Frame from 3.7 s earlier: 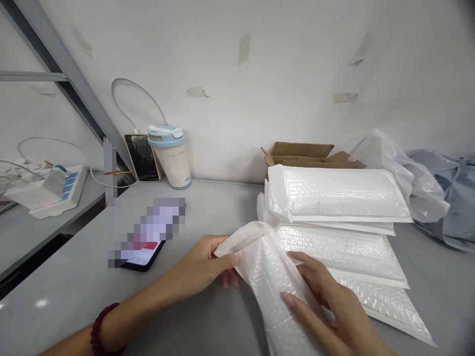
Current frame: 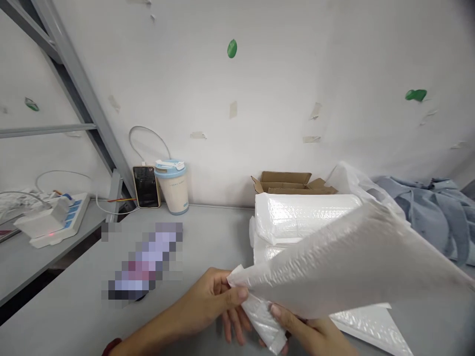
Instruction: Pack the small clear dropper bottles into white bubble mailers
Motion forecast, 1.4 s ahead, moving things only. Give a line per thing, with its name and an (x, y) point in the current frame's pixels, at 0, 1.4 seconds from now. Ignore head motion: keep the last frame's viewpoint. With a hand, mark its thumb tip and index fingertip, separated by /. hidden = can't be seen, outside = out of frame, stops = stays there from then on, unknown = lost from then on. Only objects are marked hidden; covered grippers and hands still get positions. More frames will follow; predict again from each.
white bubble mailer: (349, 265) (339, 209)
left hand: (251, 289)/(254, 309) (275, 190)/(268, 189)

